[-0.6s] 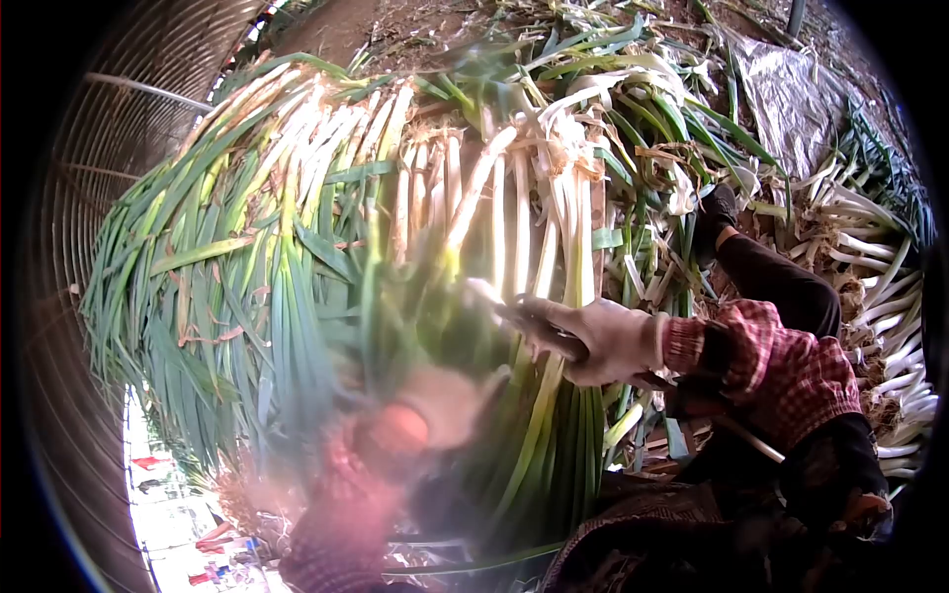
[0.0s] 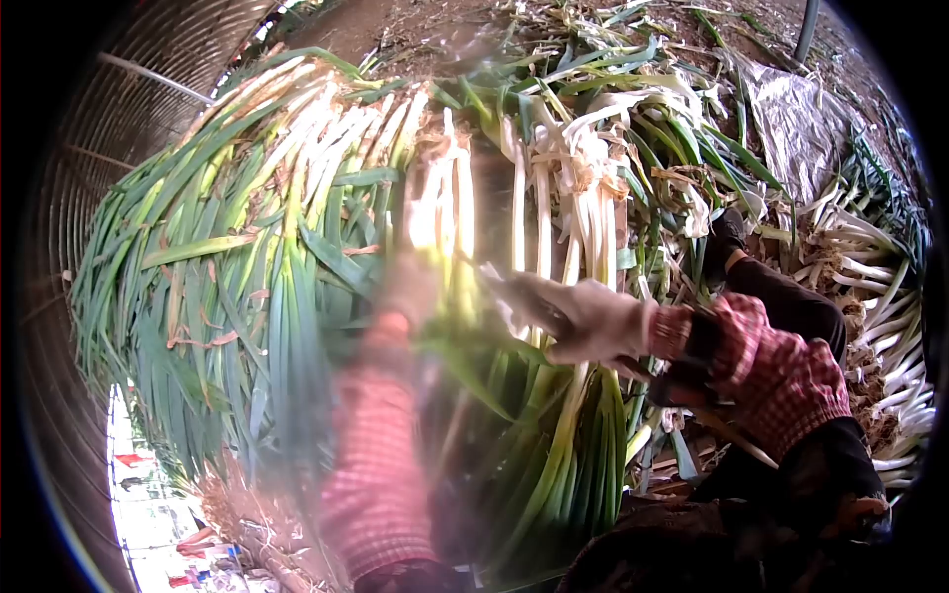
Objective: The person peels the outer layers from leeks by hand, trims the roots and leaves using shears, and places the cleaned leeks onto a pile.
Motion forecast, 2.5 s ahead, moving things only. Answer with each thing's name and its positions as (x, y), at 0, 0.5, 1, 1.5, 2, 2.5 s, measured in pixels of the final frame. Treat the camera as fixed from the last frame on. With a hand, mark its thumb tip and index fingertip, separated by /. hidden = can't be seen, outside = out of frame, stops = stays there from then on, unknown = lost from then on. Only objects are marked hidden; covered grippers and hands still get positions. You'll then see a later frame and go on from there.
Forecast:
metal hand tool with attached hose: (526, 302) (508, 273) (453, 239) (543, 226) (559, 218) (528, 325)
leek with white stalk and green leaves: (426, 267) (415, 283) (400, 281) (464, 272) (453, 284) (475, 325)
left hand: (436, 262)/(422, 267) (386, 289)/(380, 287) (416, 326)/(395, 314) (458, 338)/(436, 301) (448, 326)/(425, 312) (505, 361)/(507, 354)
right hand: (550, 340)/(508, 287) (503, 306)/(488, 258) (454, 289)/(449, 240) (534, 271)/(531, 221) (555, 269)/(549, 214) (566, 366)/(525, 320)

